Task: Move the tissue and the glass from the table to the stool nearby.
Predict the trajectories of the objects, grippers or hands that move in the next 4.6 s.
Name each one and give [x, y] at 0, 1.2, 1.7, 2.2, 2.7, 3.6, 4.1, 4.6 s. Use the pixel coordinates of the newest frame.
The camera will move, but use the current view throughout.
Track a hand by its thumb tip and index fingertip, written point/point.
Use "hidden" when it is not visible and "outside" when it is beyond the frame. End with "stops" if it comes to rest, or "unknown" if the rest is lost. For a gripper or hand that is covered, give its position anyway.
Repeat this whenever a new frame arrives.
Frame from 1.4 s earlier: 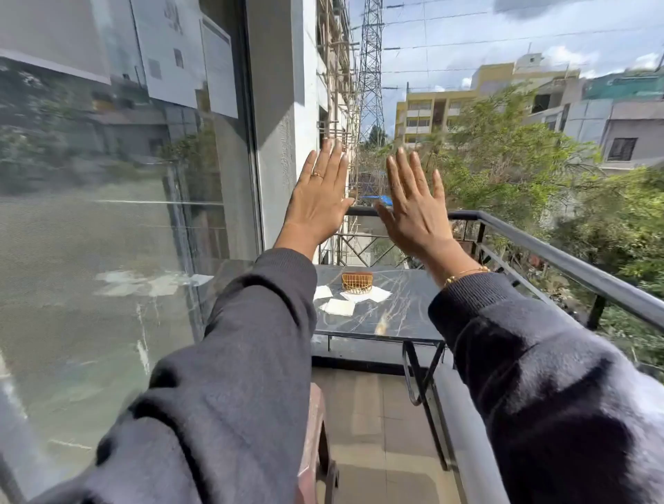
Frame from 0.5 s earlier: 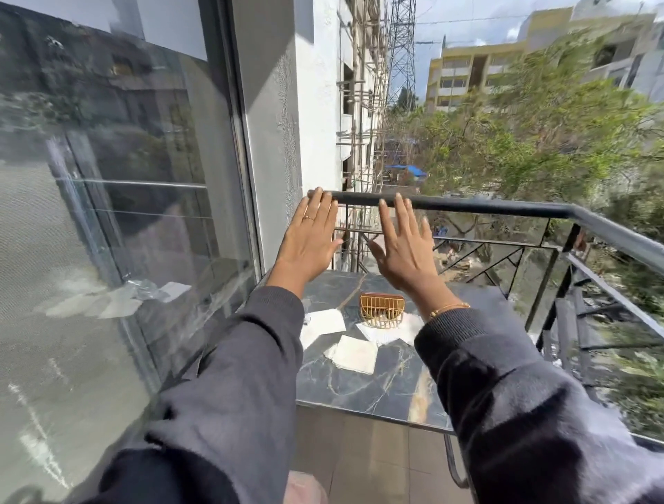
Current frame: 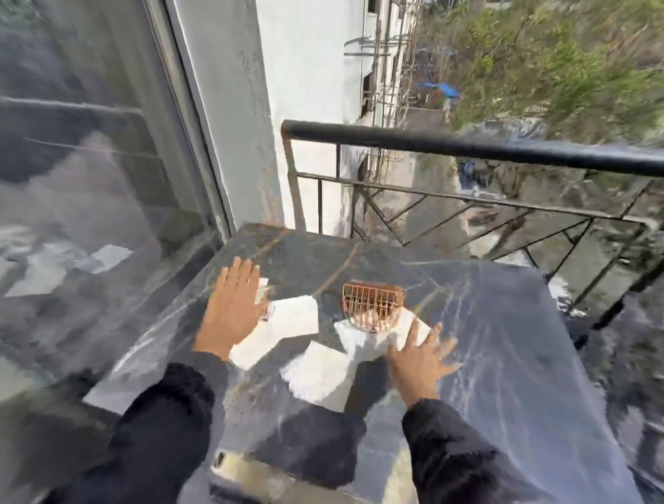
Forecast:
white paper tissue: [410, 327] [418, 341] [384, 351] [315, 332] [308, 328] [314, 342] [320, 332] hidden
white paper tissue: [360, 338] [360, 338] [360, 338] [360, 338] [361, 332] [381, 347] [365, 309] [301, 314]
left hand: [265, 293]/[253, 259] [351, 338]/[344, 323] [366, 344]/[361, 359] [294, 329]/[300, 338] [290, 325]/[296, 330] [292, 336]/[298, 342] [306, 322]/[316, 325] [269, 307]/[293, 303]
right hand: [390, 334]/[411, 313] [436, 355]/[438, 343] [404, 357]/[405, 347] [390, 358]/[394, 353] [383, 340]/[390, 335] [407, 343]/[415, 342] [381, 299]/[388, 288] [317, 294]/[318, 283]

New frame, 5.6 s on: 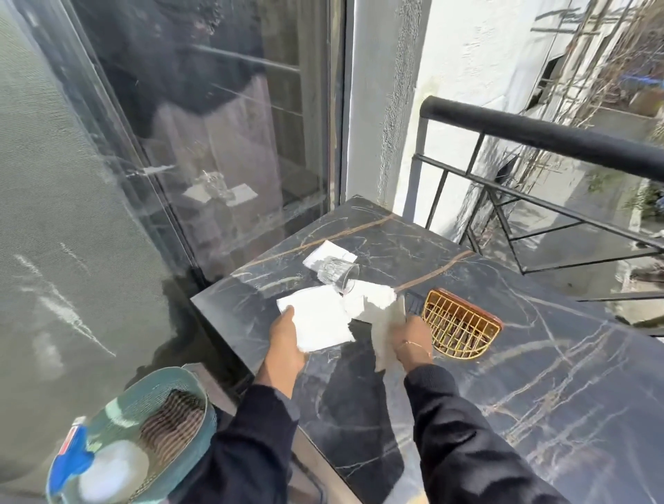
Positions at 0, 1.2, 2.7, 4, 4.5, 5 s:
white paper tissue: [387, 333] [286, 295] hidden hidden hidden hidden
white paper tissue: [368, 300] [354, 303] [282, 265] [267, 262] hidden hidden
white paper tissue: [318, 311] [318, 311] [318, 311] [301, 275] [269, 252] [267, 268]
left hand: [297, 309]/[305, 312] [276, 293]/[275, 298] [268, 262]/[289, 262] [257, 264]/[265, 263] [251, 263]/[268, 267] [262, 265]/[260, 267]
right hand: [400, 327]/[401, 326] [367, 323]/[381, 318] [307, 270]/[301, 266] [314, 265]/[314, 270] [285, 248]/[285, 248] [316, 246]/[318, 252]

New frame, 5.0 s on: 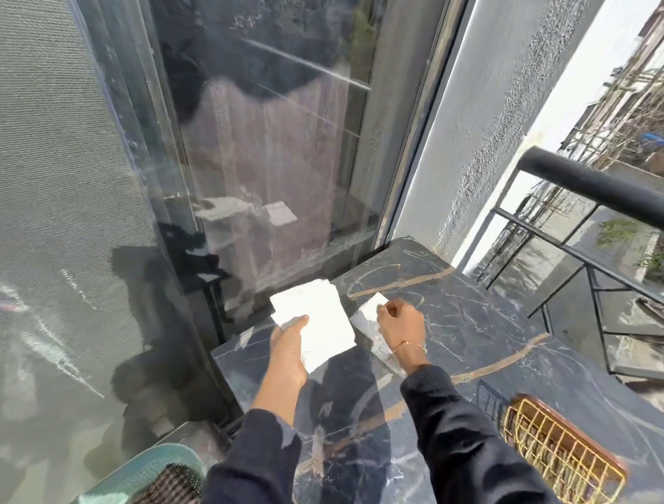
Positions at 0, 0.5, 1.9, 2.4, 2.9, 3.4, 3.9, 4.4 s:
white paper tissue: [316, 324] [330, 303] hidden hidden hidden hidden hidden hidden
white paper tissue: [371, 313] [373, 304] [456, 454] hidden outside outside outside outside
left hand: [311, 320]/[305, 318] [315, 309]/[319, 295] unknown
right hand: [382, 305]/[381, 310] [391, 318]/[399, 307] [425, 365]/[430, 363] outside outside outside outside outside

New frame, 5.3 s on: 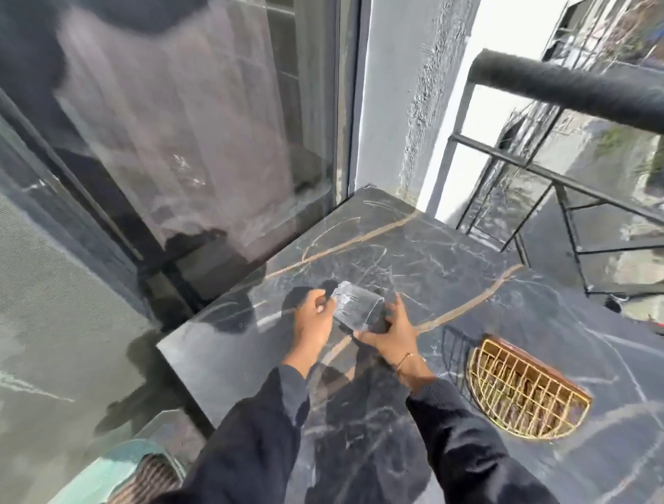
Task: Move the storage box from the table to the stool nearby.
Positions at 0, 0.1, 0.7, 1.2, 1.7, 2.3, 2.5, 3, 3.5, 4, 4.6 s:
clear drinking glass: [358, 307] [359, 304] [321, 407] outside outside hidden hidden hidden hidden hidden outside
gold wire and wood storage box: [526, 389] [526, 389] [526, 389] [526, 389] [526, 389] [526, 389] [526, 389] [526, 389] [526, 404] outside outside
left hand: [333, 299]/[328, 292] [337, 296]/[336, 294] [280, 422]/[291, 411] outside outside outside [330, 495]/[335, 482] [455, 363]/[461, 353] [474, 364]/[473, 340] [354, 447]/[359, 409] outside
right hand: [353, 333]/[389, 291] [354, 330]/[390, 288] [291, 447]/[336, 382] outside outside outside [370, 501]/outside [592, 430]/[609, 416] [582, 416]/[581, 403] outside/[511, 499] outside

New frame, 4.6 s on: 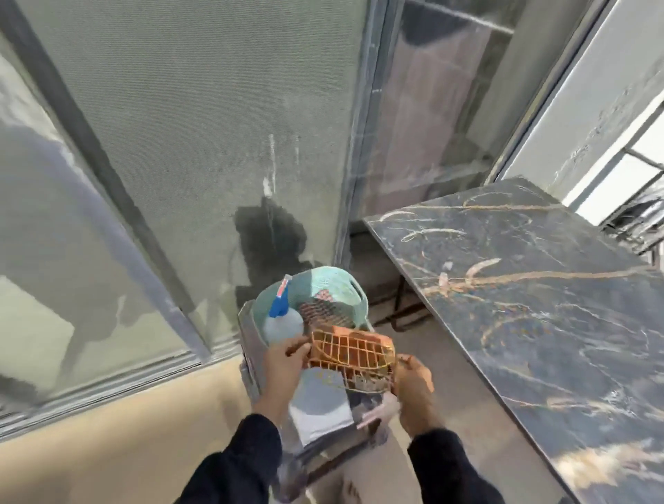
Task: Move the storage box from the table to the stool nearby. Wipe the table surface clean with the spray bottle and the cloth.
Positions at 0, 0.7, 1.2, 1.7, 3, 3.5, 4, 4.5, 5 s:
gold wire and wood storage box: [352, 358] [301, 386] [299, 376] [299, 376] hidden hidden hidden hidden hidden
white spray bottle with blue nozzle: [282, 317] [282, 317] [282, 317] [278, 308] [426, 278] outside outside outside outside
brown checked cloth: [327, 311] [327, 311] [327, 311] [311, 306] [496, 290] outside outside outside outside
left hand: [307, 346]/[312, 341] [265, 394]/[272, 391] [261, 336]/[250, 329] [288, 295]/[275, 278] [480, 235]/[486, 231] outside outside outside outside
right hand: [385, 359]/[383, 360] [328, 376]/[328, 383] [326, 331]/[328, 345] [312, 307]/[318, 300] [510, 288]/[505, 286] outside outside outside outside

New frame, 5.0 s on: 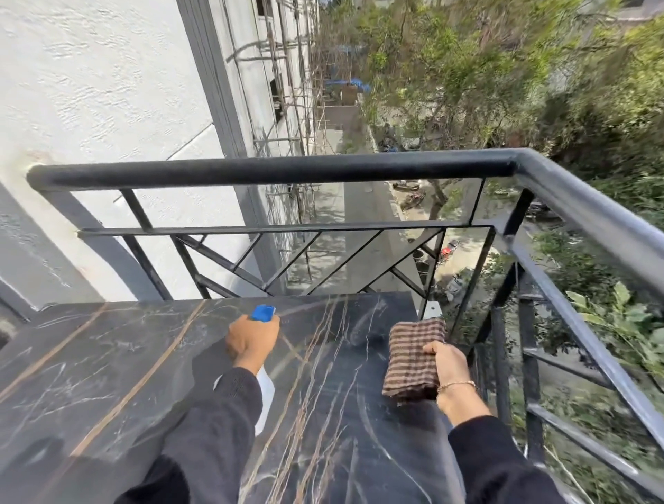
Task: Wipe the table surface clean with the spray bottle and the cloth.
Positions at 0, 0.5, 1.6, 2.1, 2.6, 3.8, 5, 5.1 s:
white spray bottle with blue nozzle: [258, 374] [249, 356] [238, 352] [247, 352] [243, 352] [251, 353] [272, 446] [253, 447]
brown checked cloth: [414, 358] [390, 321] [292, 313] [380, 317] [291, 329] [378, 348] [465, 411] [447, 403]
left hand: [275, 314]/[266, 327] [265, 298]/[256, 307] [251, 296]/[249, 305] [261, 295]/[256, 306] [259, 295]/[252, 302] [275, 301]/[267, 305] [314, 389]/[303, 403] [297, 389]/[284, 400]
right hand: [422, 351]/[420, 343] [380, 337]/[397, 322] [302, 328]/[298, 304] [370, 329]/[380, 304] [300, 345]/[296, 318] [378, 369]/[381, 336] [459, 440]/[467, 421] [440, 433]/[451, 414]

